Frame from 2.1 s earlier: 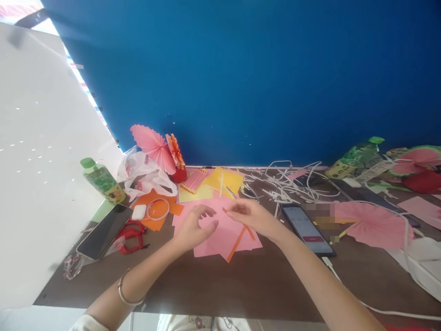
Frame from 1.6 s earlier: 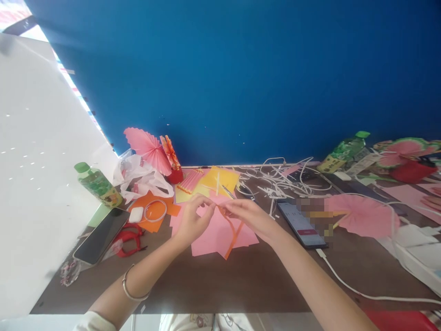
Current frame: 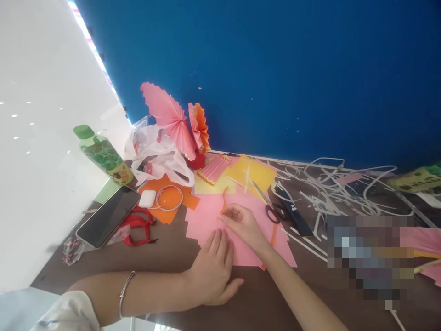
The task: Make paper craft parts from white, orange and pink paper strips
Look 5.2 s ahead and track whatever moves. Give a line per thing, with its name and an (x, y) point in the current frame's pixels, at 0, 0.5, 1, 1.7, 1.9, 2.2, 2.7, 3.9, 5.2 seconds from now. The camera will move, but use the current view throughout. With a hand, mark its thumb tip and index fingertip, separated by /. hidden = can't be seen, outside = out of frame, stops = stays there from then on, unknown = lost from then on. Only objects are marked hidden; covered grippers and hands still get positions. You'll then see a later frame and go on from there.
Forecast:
left hand: (241, 281)/(232, 242) (235, 285)/(231, 241) (234, 285)/(231, 241) (233, 284)/(229, 241) (233, 284)/(229, 241) (232, 284)/(229, 241) (232, 282)/(229, 239) (232, 281)/(228, 240) (233, 286)/(228, 241)
right hand: (220, 215)/(224, 215) (219, 221)/(222, 223) (219, 222)/(220, 224) (219, 223)/(221, 224) (219, 222)/(221, 223) (218, 222)/(221, 224) (218, 221)/(221, 224) stops

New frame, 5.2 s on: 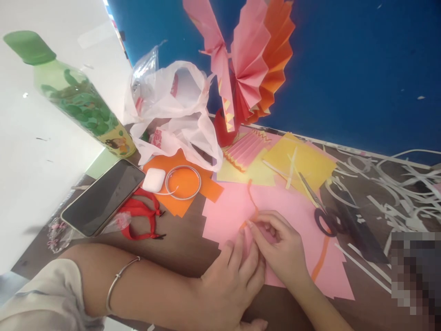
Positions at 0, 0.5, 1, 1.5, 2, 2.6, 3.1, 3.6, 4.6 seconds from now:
pink paper sheet with orange border: (277, 234) (277, 234) (277, 234) (277, 234) (277, 234) (277, 234) (277, 234) (286, 238) (285, 242)
orange paper strip: (256, 209) (262, 209) (261, 209) (259, 208) (263, 207) (265, 206) (266, 205) (266, 216) (259, 229)
left hand: (270, 326)/(263, 255) (269, 324)/(263, 254) (270, 325)/(263, 255) (268, 319)/(263, 256) (266, 318)/(264, 257) (266, 316)/(264, 257) (265, 312)/(264, 257) (268, 318)/(270, 271) (236, 300)/(260, 258)
right hand: (251, 223)/(254, 225) (253, 220)/(257, 225) (253, 220)/(256, 225) (254, 220)/(256, 222) (256, 216)/(259, 217) (257, 213)/(259, 214) (257, 214)/(258, 215) (263, 231)/(264, 232) (258, 247)/(261, 254)

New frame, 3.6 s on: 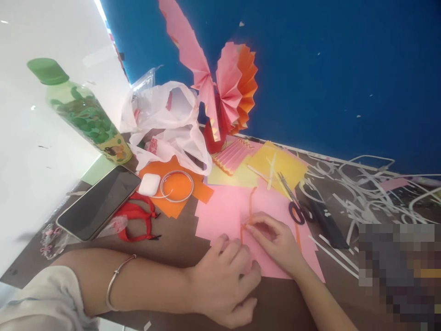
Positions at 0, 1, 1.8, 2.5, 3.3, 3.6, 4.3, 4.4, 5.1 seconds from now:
orange paper strip: (250, 213) (245, 225) (241, 225) (239, 230) (235, 224) stops
left hand: (253, 300)/(255, 261) (226, 288)/(246, 250) (227, 287)/(245, 250) (226, 287)/(246, 250) (226, 284)/(245, 251) stops
right hand: (248, 226)/(249, 227) (244, 240)/(247, 246) (242, 233)/(241, 237) (240, 231)/(239, 234) (238, 200)/(241, 191) (241, 199)/(242, 198) stops

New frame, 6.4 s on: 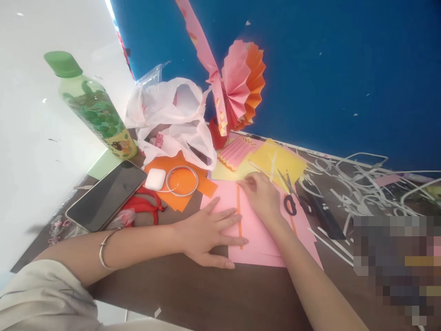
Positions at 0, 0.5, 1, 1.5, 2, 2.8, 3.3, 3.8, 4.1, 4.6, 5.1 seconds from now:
pink paper sheet with orange border: (265, 222) (268, 233) (270, 242) (277, 265) (280, 295) (268, 291) (273, 285) (270, 274) (265, 255) (257, 254) (261, 241)
orange paper strip: (239, 215) (240, 208) (264, 191) (269, 209) (277, 231) (272, 230) (270, 224) (266, 220) (265, 211) (262, 209) (266, 202)
left hand: (232, 270)/(248, 242) (231, 249)/(241, 236) (246, 199)/(232, 173) (262, 209)/(243, 219) (269, 227)/(262, 233) (258, 228)/(264, 224) (253, 219)/(250, 220) (253, 214)/(248, 218) (243, 201)/(237, 208) (245, 203)/(243, 200) (239, 196)/(238, 193)
right hand: (243, 180)/(248, 182) (246, 190)/(251, 195) (303, 201)/(297, 201) (293, 223)/(284, 218) (280, 231)/(272, 229) (274, 230)/(267, 234) (272, 227)/(268, 221) (280, 224)/(275, 226) (288, 214)/(282, 218) (280, 217)/(275, 216) (301, 212)/(297, 205)

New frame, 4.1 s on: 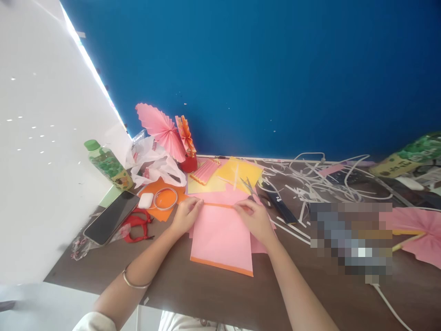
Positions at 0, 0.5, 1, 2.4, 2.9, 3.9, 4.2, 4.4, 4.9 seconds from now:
pink paper sheet with orange border: (221, 237) (217, 238) (219, 228) (218, 211) stops
orange paper strip: (220, 206) (219, 206) (221, 200) (202, 191) (200, 195) stops
pale yellow paper strip: hidden hidden hidden hidden (236, 193) (244, 184) hidden hidden hidden
left hand: (201, 200)/(202, 208) (204, 202)/(206, 202) (199, 198)/(202, 197) (202, 214)/(210, 211) (205, 218)/(209, 219) stops
right hand: (235, 205)/(234, 209) (230, 208)/(229, 209) (242, 201)/(242, 198) (244, 189)/(243, 193) (243, 187)/(243, 190) (256, 183)/(256, 181) (254, 187)/(252, 191) (254, 186)/(249, 188) (249, 186)/(249, 188)

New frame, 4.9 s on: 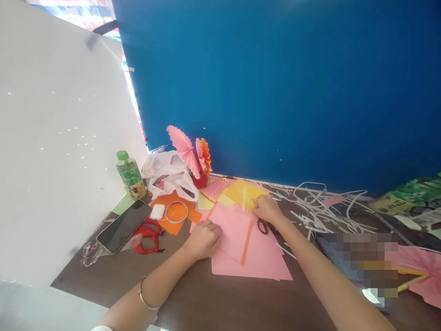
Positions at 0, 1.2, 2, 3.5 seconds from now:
pale yellow paper strip: hidden (235, 213) (224, 232) (214, 218)
left hand: (216, 237)/(219, 237) (223, 232)/(226, 234) (221, 234)/(226, 234) (199, 220)/(200, 223)
right hand: (257, 209)/(257, 210) (234, 225)/(238, 224) (232, 233)/(225, 231) (278, 217)/(275, 217)

